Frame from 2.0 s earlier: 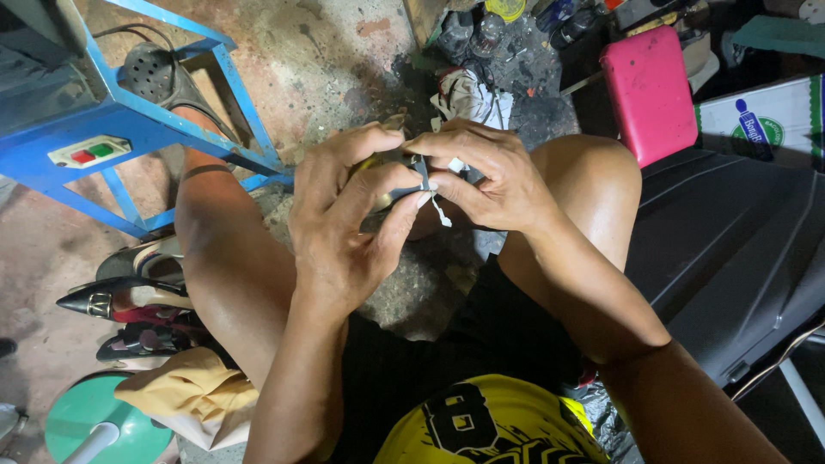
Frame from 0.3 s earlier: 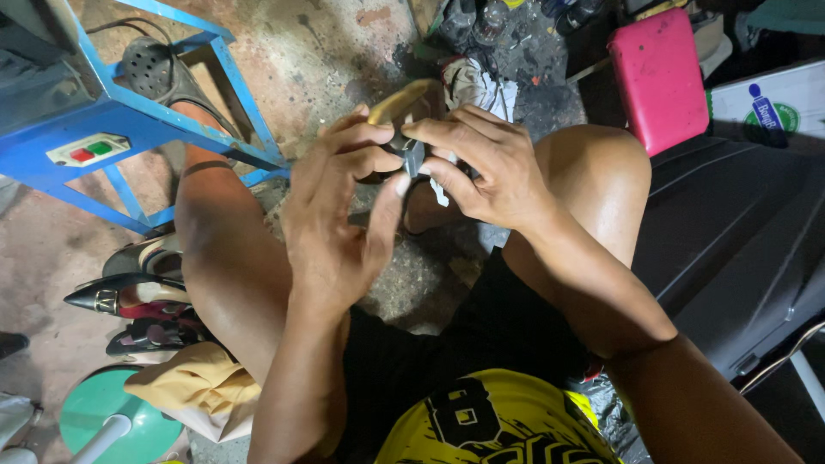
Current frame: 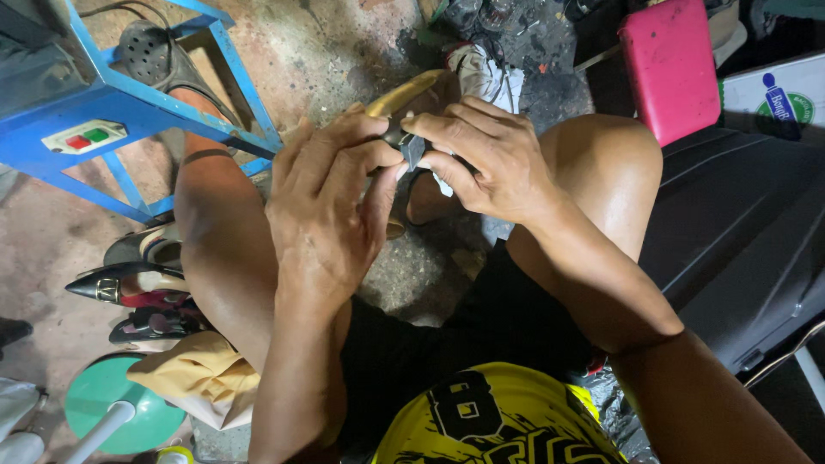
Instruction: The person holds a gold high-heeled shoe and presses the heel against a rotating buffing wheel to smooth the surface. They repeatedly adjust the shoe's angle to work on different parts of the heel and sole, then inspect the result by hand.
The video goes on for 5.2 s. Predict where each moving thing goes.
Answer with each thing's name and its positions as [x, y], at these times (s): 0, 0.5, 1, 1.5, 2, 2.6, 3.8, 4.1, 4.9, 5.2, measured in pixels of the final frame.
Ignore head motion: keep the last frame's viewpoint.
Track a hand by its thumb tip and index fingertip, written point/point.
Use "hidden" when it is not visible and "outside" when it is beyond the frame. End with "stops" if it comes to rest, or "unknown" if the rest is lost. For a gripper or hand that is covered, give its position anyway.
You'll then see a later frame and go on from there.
gold high-heeled shoe with black heel: [407, 110] [407, 121] [396, 142] [400, 137] [389, 143] [412, 149] [357, 88] [381, 98] [417, 102] [418, 100]
strip of white masking tape: [443, 183] [445, 190] [448, 193] [447, 193] [458, 189] [458, 193] [439, 229] [429, 213] [444, 204] [453, 208]
left hand: [396, 162]/[389, 151] [395, 171]/[384, 160] [398, 180]/[379, 165] [419, 164]/[401, 158] [320, 153]/[312, 150] [399, 152]/[381, 114] [416, 160]/[378, 109] [405, 159]/[361, 113] [403, 147]/[372, 118] [408, 154]/[388, 106]
right hand: [419, 157]/[415, 120] [418, 164]/[410, 128] [420, 155]/[416, 122] [425, 154]/[420, 114] [435, 155]/[420, 119] [433, 163]/[411, 130] [431, 187]/[409, 126] [418, 184]/[414, 141] [415, 175]/[433, 144] [420, 181]/[425, 145]

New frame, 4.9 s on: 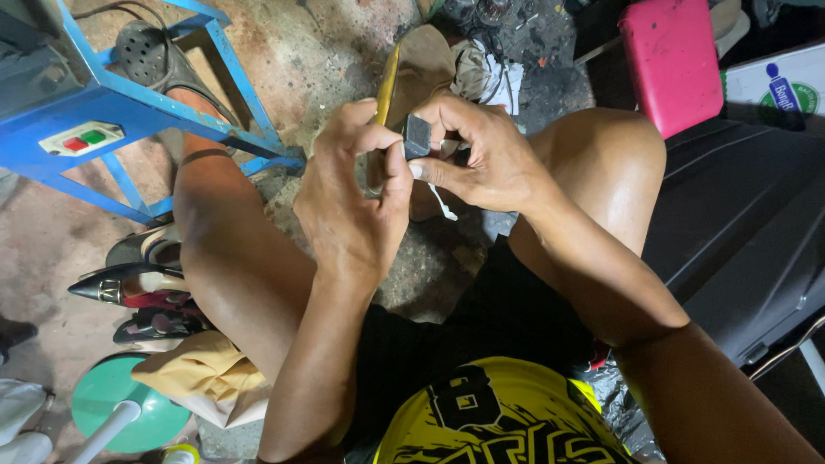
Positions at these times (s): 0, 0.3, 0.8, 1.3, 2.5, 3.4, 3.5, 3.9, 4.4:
gold high-heeled shoe with black heel: [410, 97] [411, 95] [382, 89] [364, 98] [367, 96] [376, 98] [376, 98] [383, 102] [383, 100]
strip of white masking tape: [440, 200] [449, 203] [430, 197] [439, 211] [444, 211] [449, 209] [447, 211] [448, 212] [455, 212]
left hand: [397, 142]/[364, 113] [402, 150]/[380, 101] [415, 159]/[377, 110] [418, 173]/[385, 112] [416, 173]/[390, 122] [413, 174]/[388, 127] [412, 168]/[389, 123] [417, 169]/[400, 131] [407, 175]/[394, 133]
right hand: [411, 170]/[427, 140] [416, 176]/[419, 141] [423, 179]/[410, 125] [426, 191]/[408, 145] [424, 191]/[408, 154] [425, 190]/[411, 151] [425, 191]/[411, 151] [424, 193]/[413, 159] [425, 194]/[412, 159]

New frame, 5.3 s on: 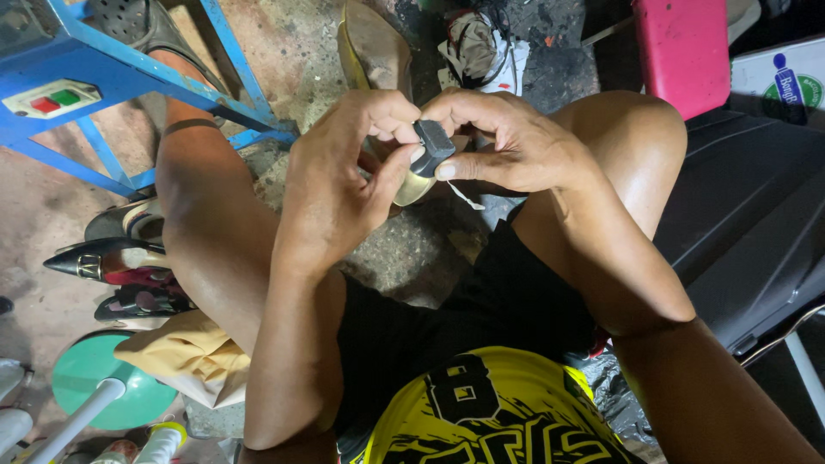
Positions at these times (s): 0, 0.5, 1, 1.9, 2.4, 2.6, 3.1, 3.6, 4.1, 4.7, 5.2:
gold high-heeled shoe with black heel: [382, 80] [388, 96] [411, 91] [436, 74] [434, 81] [419, 101] [417, 136] [411, 145] [406, 195] [408, 192] [409, 186]
strip of white masking tape: [465, 197] [462, 202] [486, 168] [495, 144] [487, 150] [475, 164] [460, 170] [467, 165] [465, 183] [454, 171] [451, 169]
left hand: [420, 150]/[403, 118] [372, 122]/[377, 121] [313, 77]/[306, 76] [312, 78]/[332, 120] [430, 180]/[345, 30] [462, 163]/[409, 40] [461, 174]/[414, 90] [442, 160]/[401, 95] [362, 122]/[388, 95] [371, 103]/[389, 93] [391, 118]/[394, 99]
right hand: [438, 178]/[422, 137] [443, 180]/[421, 139] [482, 131]/[454, 93] [482, 82]/[476, 73] [474, 90]/[471, 79] [460, 100]/[451, 92] [459, 87]/[436, 97] [468, 98]/[436, 86] [441, 146]/[435, 96] [439, 109]/[428, 81] [438, 106]/[430, 92]

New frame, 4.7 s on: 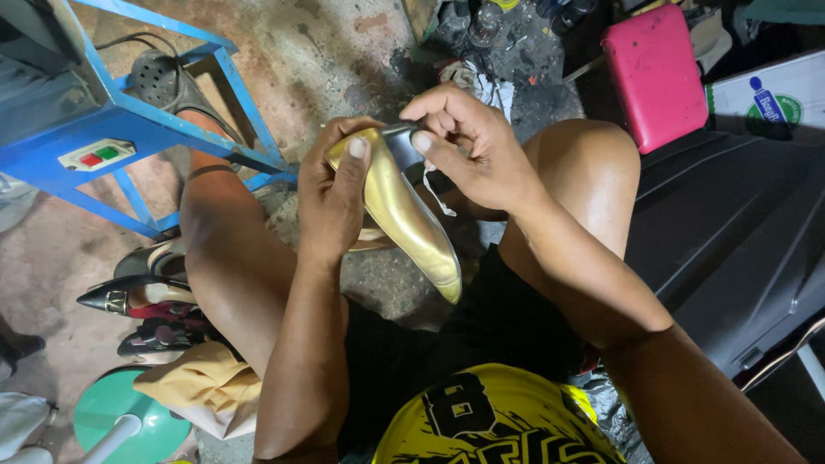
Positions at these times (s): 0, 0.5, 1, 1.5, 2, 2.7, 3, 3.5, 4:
gold high-heeled shoe with black heel: [397, 209] [398, 204] [387, 136] [330, 105] [332, 97] [371, 103] [386, 104] [311, 115] [327, 146]
strip of white masking tape: [434, 189] [434, 189] [440, 188] [422, 195] [421, 202] [448, 181] [462, 203] [467, 209] [447, 227]
left hand: [361, 137]/[378, 130] [377, 148]/[381, 133] [391, 175]/[347, 110] [366, 138]/[344, 111] [400, 172]/[313, 98] [428, 201]/[322, 106] [426, 205]/[335, 93] [327, 211]/[352, 112] [282, 211]/[396, 104]
right hand: [419, 140]/[408, 118] [420, 137]/[413, 127] [434, 155]/[410, 117] [423, 181]/[401, 135] [434, 142]/[409, 130] [432, 154]/[427, 143] [432, 150]/[418, 136] [438, 165]/[440, 167] [468, 221]/[451, 195]

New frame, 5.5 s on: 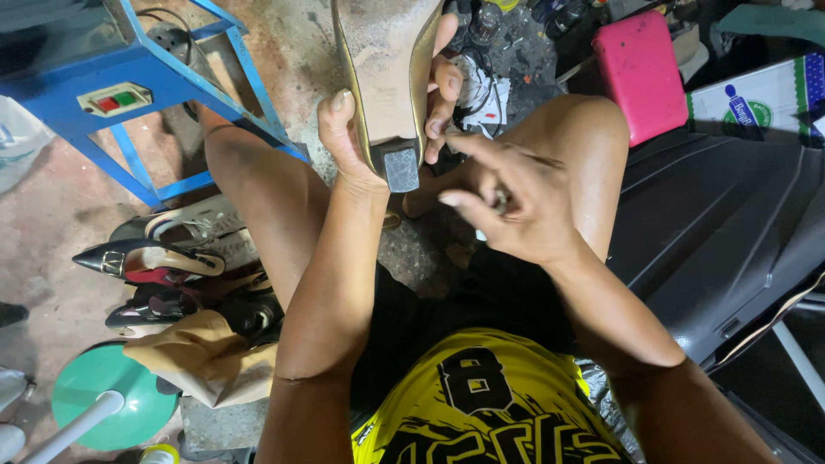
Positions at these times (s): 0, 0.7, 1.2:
gold high-heeled shoe with black heel: [387, 71] [395, 63] [431, 78]
strip of white masking tape: [494, 209] [463, 189] [479, 187]
left hand: [334, 99]/[448, 30] [351, 75]/[431, 29] [383, 72]/[425, 98]
right hand: [446, 194]/[456, 139] [418, 164]/[416, 109] [437, 143]/[424, 90]

